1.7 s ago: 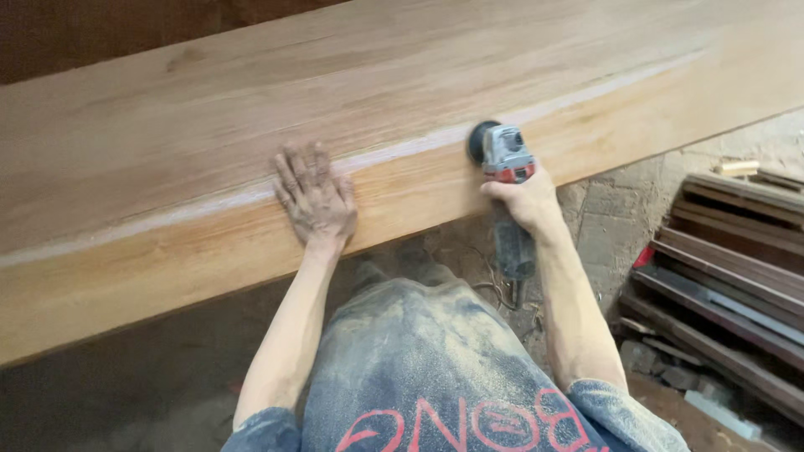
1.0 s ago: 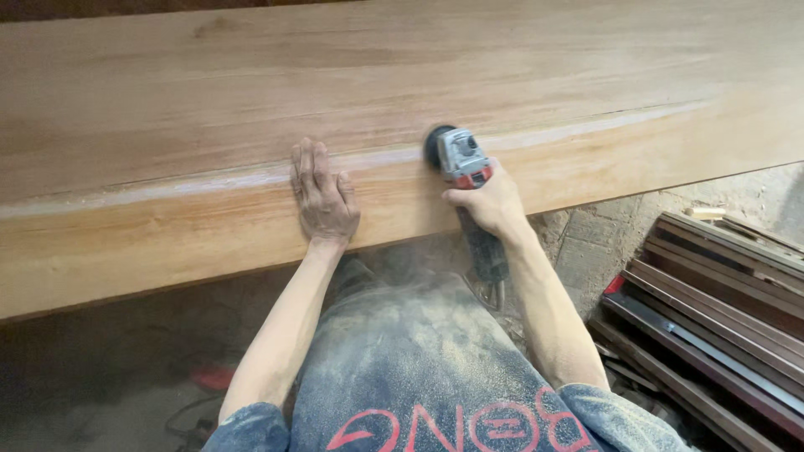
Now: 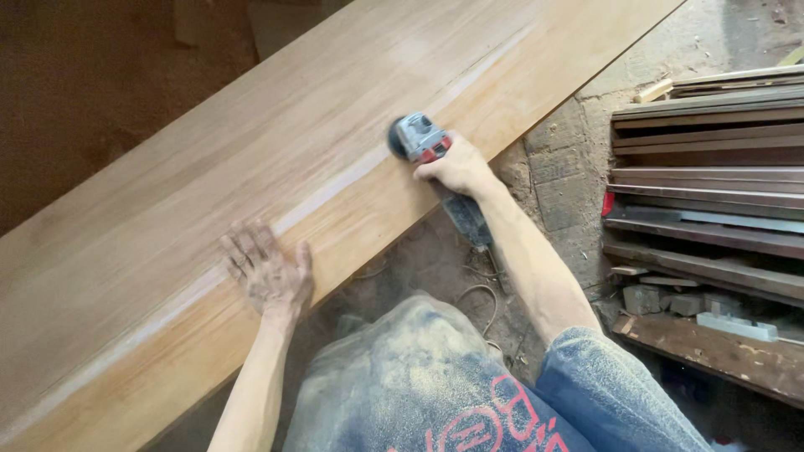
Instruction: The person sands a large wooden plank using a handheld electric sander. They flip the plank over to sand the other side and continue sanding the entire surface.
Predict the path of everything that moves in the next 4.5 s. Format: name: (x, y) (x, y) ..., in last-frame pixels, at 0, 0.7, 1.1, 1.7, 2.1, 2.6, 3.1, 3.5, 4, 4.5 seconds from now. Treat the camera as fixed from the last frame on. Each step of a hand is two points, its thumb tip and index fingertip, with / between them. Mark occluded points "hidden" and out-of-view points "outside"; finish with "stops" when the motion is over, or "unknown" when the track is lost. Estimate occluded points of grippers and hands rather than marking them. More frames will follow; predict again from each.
grey and red electric sander: (441, 173) (429, 160) (484, 113) (501, 166) (392, 289) (270, 378) (369, 304) (271, 359) (425, 259) (222, 347)
left hand: (305, 245)/(253, 218) (332, 214)/(287, 185) (334, 211)/(292, 182) (334, 209)/(291, 177) (288, 251)/(264, 220) (171, 342)/(137, 318) (175, 341)/(137, 315) (175, 340)/(138, 315) (179, 339)/(139, 316) (149, 355)/(106, 347)
right hand: (418, 176)/(438, 145) (411, 164)/(427, 128) (463, 117)/(468, 89) (481, 173)/(491, 144) (368, 306)/(389, 263) (250, 402)/(269, 339) (341, 310)/(365, 276) (250, 383)/(268, 321) (400, 258)/(410, 235) (202, 371)/(219, 317)

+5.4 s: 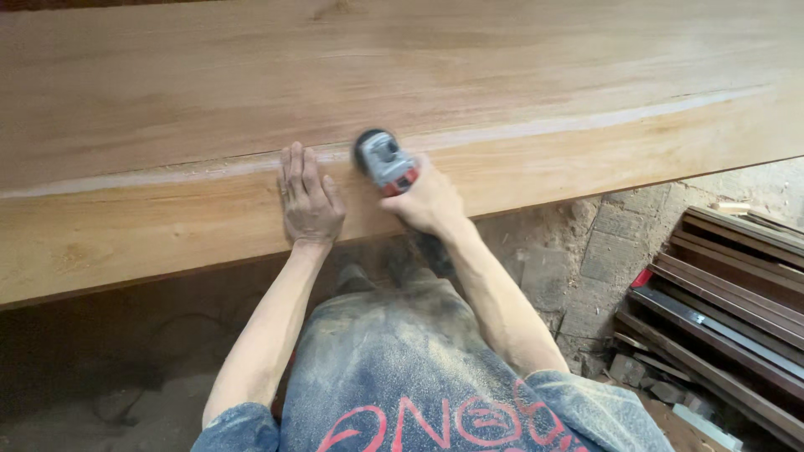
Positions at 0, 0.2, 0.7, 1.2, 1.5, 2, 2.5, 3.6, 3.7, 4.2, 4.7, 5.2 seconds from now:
grey and red electric sander: (402, 196) (376, 199) (566, 173) (486, 160) (371, 182) (496, 192) (603, 180) (374, 152) (413, 144) (482, 124) (286, 148) (492, 80)
left hand: (327, 177)/(307, 150) (326, 177)/(304, 152) (335, 179)/(319, 150) (329, 177)/(309, 147) (306, 181)/(283, 155) (340, 176)/(314, 135) (339, 177)/(312, 136) (277, 169)/(246, 135) (275, 168)/(247, 134) (272, 165)/(232, 133) (265, 166)/(223, 135) (281, 172)/(245, 136)
right hand: (389, 204)/(413, 167) (356, 209)/(377, 161) (550, 162)/(562, 149) (464, 153)/(479, 139) (346, 188)/(379, 152) (476, 193)/(503, 167) (592, 163)/(599, 157) (350, 152)/(386, 123) (390, 140)/(422, 116) (460, 112)/(480, 101) (257, 151)/(293, 115) (467, 65)/(482, 57)

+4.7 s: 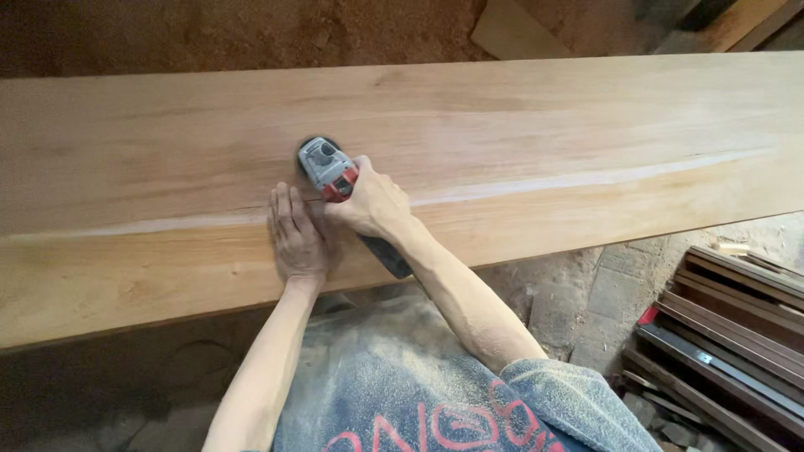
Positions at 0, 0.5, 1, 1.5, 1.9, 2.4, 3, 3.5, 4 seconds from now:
grey and red electric sander: (350, 202) (531, 146) (324, 161) (471, 145) (366, 131) (430, 116) (594, 116) (463, 113) (321, 125)
left hand: (324, 214)/(291, 187) (336, 218)/(308, 188) (338, 215)/(307, 187) (339, 219)/(317, 190) (342, 218)/(321, 189) (339, 220)/(323, 194) stops
right hand: (328, 206)/(356, 172) (510, 134)/(521, 126) (301, 161)/(331, 127) (451, 135)/(468, 120) (339, 126)/(370, 99) (408, 111)/(436, 86) (580, 95)/(587, 91) (443, 103)/(465, 80) (292, 123)/(322, 85)

